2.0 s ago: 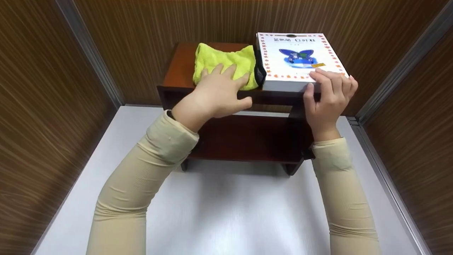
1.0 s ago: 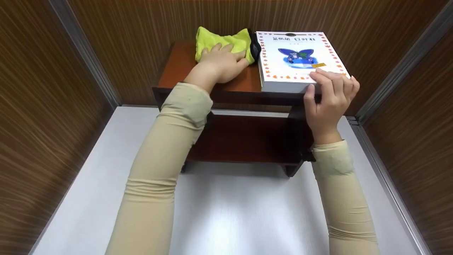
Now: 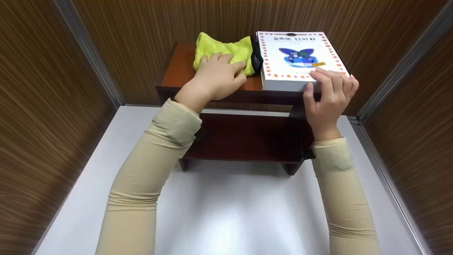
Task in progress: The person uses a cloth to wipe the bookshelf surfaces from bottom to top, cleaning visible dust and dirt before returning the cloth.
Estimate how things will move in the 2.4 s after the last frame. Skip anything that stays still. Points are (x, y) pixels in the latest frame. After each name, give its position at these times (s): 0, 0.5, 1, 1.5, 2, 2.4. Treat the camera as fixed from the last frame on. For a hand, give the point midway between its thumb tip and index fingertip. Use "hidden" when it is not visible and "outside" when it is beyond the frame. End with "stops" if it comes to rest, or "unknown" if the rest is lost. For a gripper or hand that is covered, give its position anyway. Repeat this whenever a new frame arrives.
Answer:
yellow-green cloth with black trim: (226, 52) (223, 65) (225, 65) (227, 48) (227, 39) (227, 40)
left hand: (251, 66) (246, 83) (253, 82) (257, 59) (255, 48) (254, 51)

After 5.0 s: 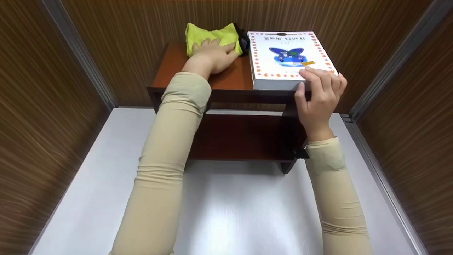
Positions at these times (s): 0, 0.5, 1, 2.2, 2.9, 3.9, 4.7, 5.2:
yellow-green cloth with black trim: (214, 38) (206, 47) (198, 60) (201, 42) (188, 38) hidden (192, 46) (189, 38)
left hand: (241, 45) (229, 58) (220, 76) (223, 51) (211, 45) unknown

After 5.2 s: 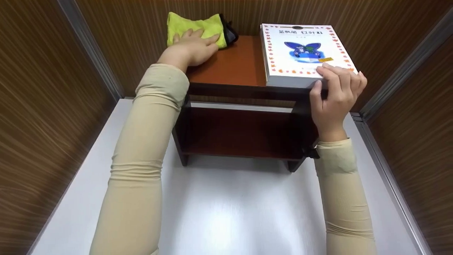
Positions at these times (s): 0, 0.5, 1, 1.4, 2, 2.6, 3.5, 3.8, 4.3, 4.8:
yellow-green cloth with black trim: (200, 29) (192, 31) (183, 46) (178, 58) (210, 60) (228, 60) (194, 54) (197, 42) (197, 31) (196, 29)
left hand: (223, 36) (217, 38) (202, 56) (197, 73) (234, 78) (255, 81) (217, 68) (220, 53) (222, 38) (223, 35)

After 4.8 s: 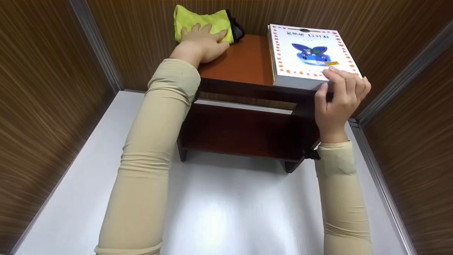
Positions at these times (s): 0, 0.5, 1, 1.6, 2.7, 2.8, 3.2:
yellow-green cloth with black trim: (206, 25) (220, 35) (227, 51) (233, 57) (239, 43) (239, 40) (240, 32)
left hand: (232, 33) (244, 48) (250, 71) (259, 80) (266, 59) (266, 57) (268, 46)

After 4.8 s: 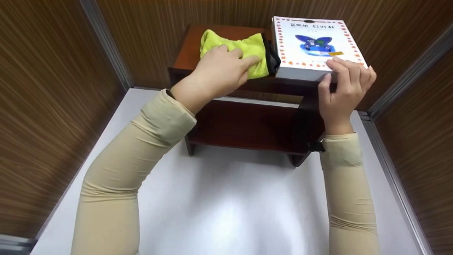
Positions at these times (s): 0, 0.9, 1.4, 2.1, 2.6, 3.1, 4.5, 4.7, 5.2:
yellow-green cloth with black trim: (239, 52) (346, 100) (335, 87) (194, 75) (261, 94) (343, 79) (175, 73) (186, 73) (190, 68)
left hand: (257, 64) (360, 116) (354, 99) (211, 85) (274, 108) (362, 93) (196, 82) (206, 81) (211, 75)
right hand: (332, 66) (350, 59) (349, 59) (376, 52) unknown

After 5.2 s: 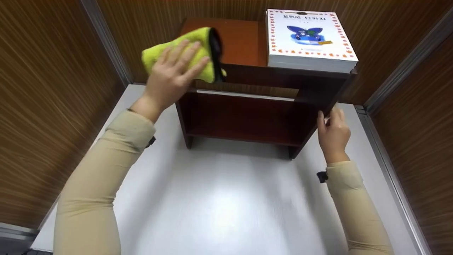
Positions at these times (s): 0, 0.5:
yellow-green cloth with black trim: (184, 55) (169, 69)
left hand: (204, 62) (180, 74)
right hand: (331, 104) (318, 65)

